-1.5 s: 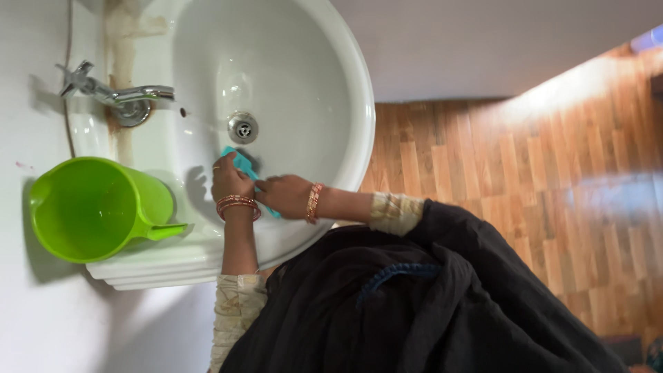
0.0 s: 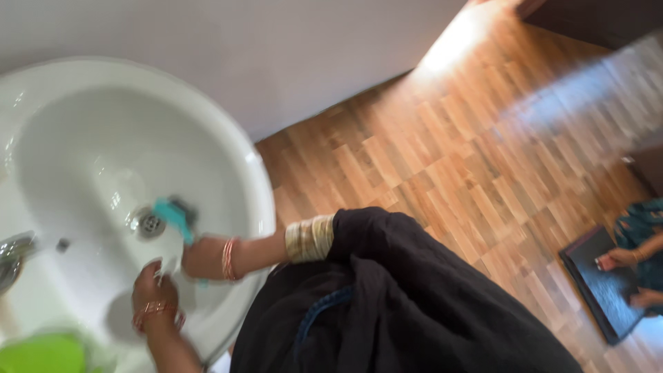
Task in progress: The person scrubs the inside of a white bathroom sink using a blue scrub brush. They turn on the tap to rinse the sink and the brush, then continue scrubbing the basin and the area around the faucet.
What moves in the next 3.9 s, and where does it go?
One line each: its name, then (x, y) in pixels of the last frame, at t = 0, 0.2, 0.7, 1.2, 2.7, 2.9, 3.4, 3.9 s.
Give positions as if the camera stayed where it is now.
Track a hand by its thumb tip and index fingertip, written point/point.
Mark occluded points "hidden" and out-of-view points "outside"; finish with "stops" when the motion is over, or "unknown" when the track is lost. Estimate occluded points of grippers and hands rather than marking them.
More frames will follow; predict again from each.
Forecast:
turquoise scrub brush: (186, 234) (177, 255) (155, 234) (157, 238) (172, 262) (152, 239) (184, 241) (189, 254)
left hand: (165, 276)/(159, 263) (176, 274)/(171, 256) (180, 271)/(167, 250) (171, 284)/(150, 266) (171, 284)/(139, 269) (171, 283)/(141, 268) (174, 282)/(147, 266) (181, 284)/(164, 267)
right hand: (204, 268)/(200, 262) (191, 291)/(193, 284) (173, 278)/(171, 263) (185, 269)/(172, 260) (203, 280)/(189, 274) (185, 269)/(171, 262) (210, 270)/(200, 261) (221, 256)/(205, 257)

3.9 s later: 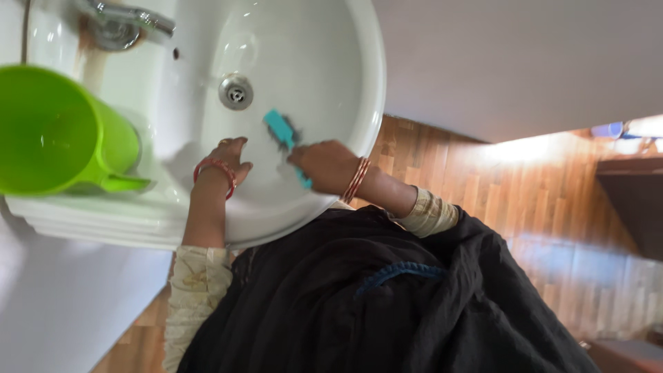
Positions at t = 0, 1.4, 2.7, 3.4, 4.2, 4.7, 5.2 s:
turquoise scrub brush: (290, 147) (314, 155) (348, 244) (373, 205) (357, 202) (338, 217) (336, 229)
left hand: (249, 166)/(243, 141) (248, 161)/(242, 146) (233, 136)/(225, 114) (245, 148)/(240, 128) (248, 145)/(241, 132) (247, 148)/(241, 134) (254, 147)/(241, 131)
right hand: (313, 169)/(299, 159) (340, 177)/(317, 168) (379, 284)/(366, 278) (393, 251)/(378, 235) (371, 248)/(361, 228) (365, 270)/(344, 248) (365, 269)/(351, 262)

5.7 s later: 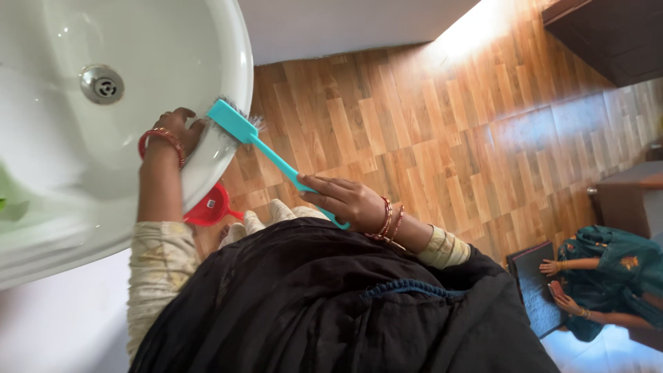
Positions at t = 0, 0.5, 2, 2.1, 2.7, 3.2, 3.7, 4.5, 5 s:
turquoise scrub brush: (276, 160) (283, 128) (274, 7) outside outside (285, 23) outside (206, 117) (166, 121)
left hand: (204, 120)/(191, 114) (203, 122)/(196, 123) (222, 131)/(206, 126) (228, 128)/(207, 107) (255, 85)/(219, 72) (264, 96)/(228, 86) (267, 71)/(223, 53) (240, 209)/(231, 205) (208, 200)/(190, 212)
right hand: (324, 203)/(308, 192) (328, 175)/(312, 168) (314, 52)/(297, 33) (287, 19)/outside (315, 1)/outside (345, 26)/(325, 29) outside (240, 109)/(223, 124) (209, 136)/(180, 137)

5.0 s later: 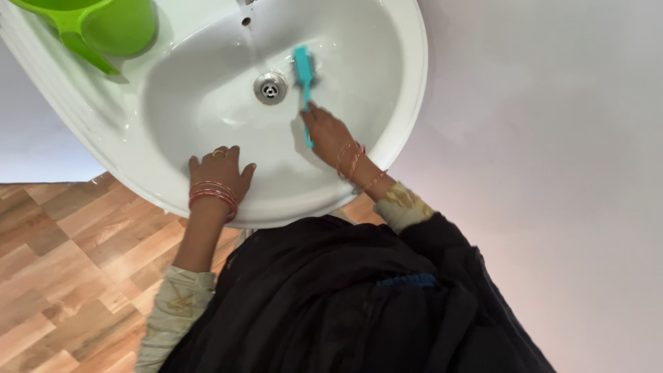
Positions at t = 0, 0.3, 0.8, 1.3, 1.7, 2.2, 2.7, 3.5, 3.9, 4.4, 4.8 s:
turquoise scrub brush: (307, 96) (259, 111) (326, 116) (331, 147) (326, 172) (314, 171) (336, 129) (345, 110) (264, 141) (310, 112) (317, 114)
left hand: (253, 165)/(235, 153) (250, 155)/(230, 138) (242, 156)/(229, 136) (236, 153)/(222, 161) (294, 191)/(279, 190) (240, 186)/(236, 180) (286, 194)/(278, 195) (291, 190)/(272, 196) (287, 191)/(273, 194) (289, 189)/(274, 193) (282, 182)/(265, 176)
right hand: (312, 136)/(298, 114) (285, 144)/(266, 124) (332, 152)/(319, 133) (354, 171)/(332, 158) (362, 190)/(337, 181) (356, 191)/(328, 183) (351, 161)/(336, 148) (343, 147)/(337, 128) (288, 164)/(275, 155) (310, 153)/(302, 139) (319, 151)/(311, 138)

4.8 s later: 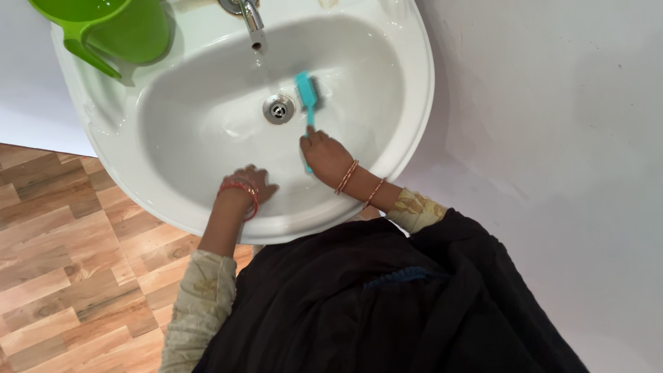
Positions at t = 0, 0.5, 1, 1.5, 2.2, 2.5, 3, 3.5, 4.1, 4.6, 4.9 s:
turquoise scrub brush: (310, 121) (276, 155) (292, 138) (299, 122) outside outside outside (297, 40) (347, 30) (328, 62) (353, 41)
left hand: (274, 187)/(261, 181) (252, 163)/(237, 144) (251, 163)/(237, 152) (251, 161)/(237, 150) (259, 158)/(247, 145) (257, 157)/(245, 146) (261, 160)/(249, 149) (263, 159)/(252, 145) (265, 153)/(252, 137) (271, 126)/(261, 101) (274, 146)/(264, 127)
right hand: (310, 157)/(303, 144) (302, 182)/(284, 170) (310, 167)/(295, 152) (300, 152)/(295, 139) (328, 47)/(317, 11) (362, 28)/outside (346, 38)/(333, 0) (333, 87)/(308, 58) (360, 88)/(345, 55) (345, 115)/(326, 87) (358, 111)/(341, 76)

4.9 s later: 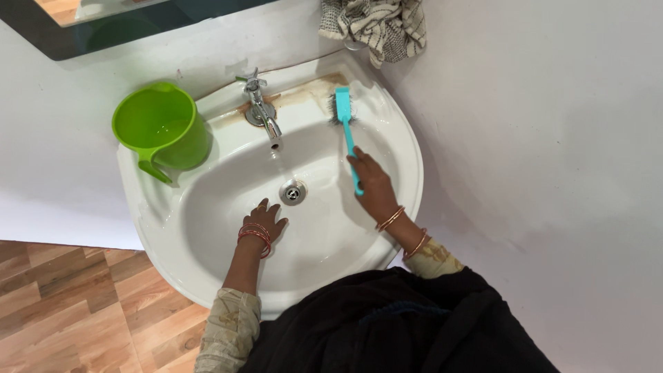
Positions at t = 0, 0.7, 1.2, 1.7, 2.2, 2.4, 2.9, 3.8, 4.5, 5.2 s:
turquoise scrub brush: (349, 139) (330, 156) (340, 146) (323, 206) (298, 220) (321, 205) (298, 222) (300, 222) (310, 235) (320, 249)
left hand: (286, 223)/(277, 207) (286, 224)/(277, 208) (287, 228)/(279, 216) (301, 240)/(293, 220) (294, 246)/(286, 222) (295, 247)/(286, 223) (298, 246)/(285, 225) (294, 246)/(284, 221) (289, 264)/(274, 237) (292, 273)/(278, 248)
right hand: (357, 189)/(342, 164) (352, 198)/(333, 176) (358, 188)/(341, 165) (339, 231)/(322, 216) (325, 240)/(307, 227) (330, 233)/(318, 219) (317, 244)/(303, 231) (311, 246)/(301, 232) (319, 262)/(310, 253) (328, 279)/(320, 265)

